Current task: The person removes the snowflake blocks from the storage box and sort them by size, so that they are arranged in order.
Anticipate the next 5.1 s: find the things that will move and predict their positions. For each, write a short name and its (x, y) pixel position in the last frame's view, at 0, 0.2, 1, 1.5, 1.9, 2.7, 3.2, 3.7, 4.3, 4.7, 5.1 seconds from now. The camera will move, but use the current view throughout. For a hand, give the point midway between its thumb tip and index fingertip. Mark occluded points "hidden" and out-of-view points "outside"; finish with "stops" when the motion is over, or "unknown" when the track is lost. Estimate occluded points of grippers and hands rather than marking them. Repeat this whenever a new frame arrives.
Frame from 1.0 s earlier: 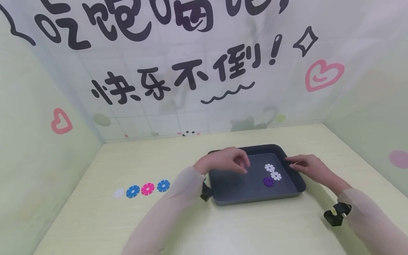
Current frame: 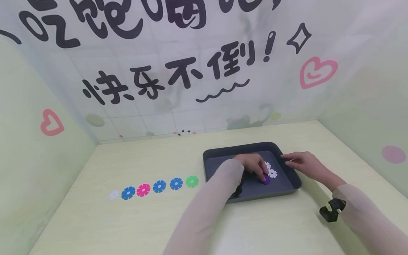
purple snowflake block: (266, 180) (267, 179) (260, 175) (230, 161) (192, 161) (123, 184) (102, 193) stops
left hand: (268, 178) (267, 179) (260, 172) (229, 157) (192, 159) (122, 182) (100, 192) (98, 194) (98, 194) (111, 180) (152, 168)

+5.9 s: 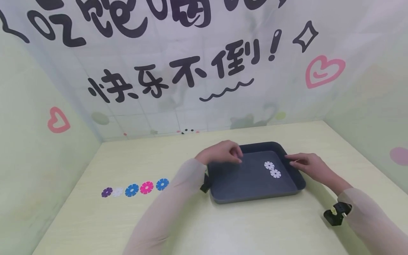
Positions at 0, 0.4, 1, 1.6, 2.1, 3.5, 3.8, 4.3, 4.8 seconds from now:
white snowflake block: (269, 166) (269, 166) (271, 165) (271, 165) (268, 165) (185, 154) (150, 162) (106, 181) (90, 191)
left hand: (242, 161) (261, 162) (272, 165) (273, 167) (271, 166) (187, 153) (153, 161) (107, 180) (88, 188)

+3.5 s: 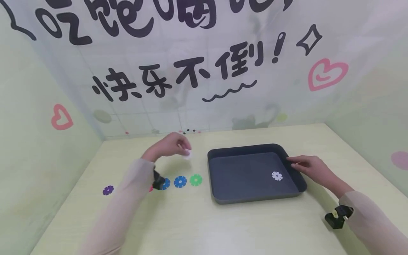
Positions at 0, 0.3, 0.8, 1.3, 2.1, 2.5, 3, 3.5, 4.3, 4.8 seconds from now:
white snowflake block: (187, 154) (153, 161) (109, 180) (92, 189) (98, 191) stops
left hand: (190, 153) (156, 160) (110, 178) (90, 186) (95, 189) (103, 179) (167, 162) (229, 158) (280, 172) (281, 176)

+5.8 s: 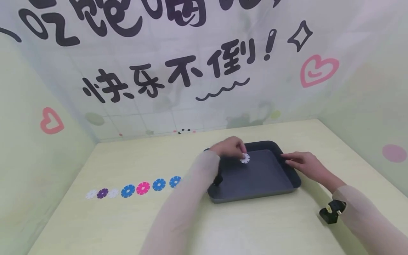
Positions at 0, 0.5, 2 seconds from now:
white snowflake block: (245, 158) (191, 149) (80, 192)
left hand: (245, 156) (191, 147) (76, 192)

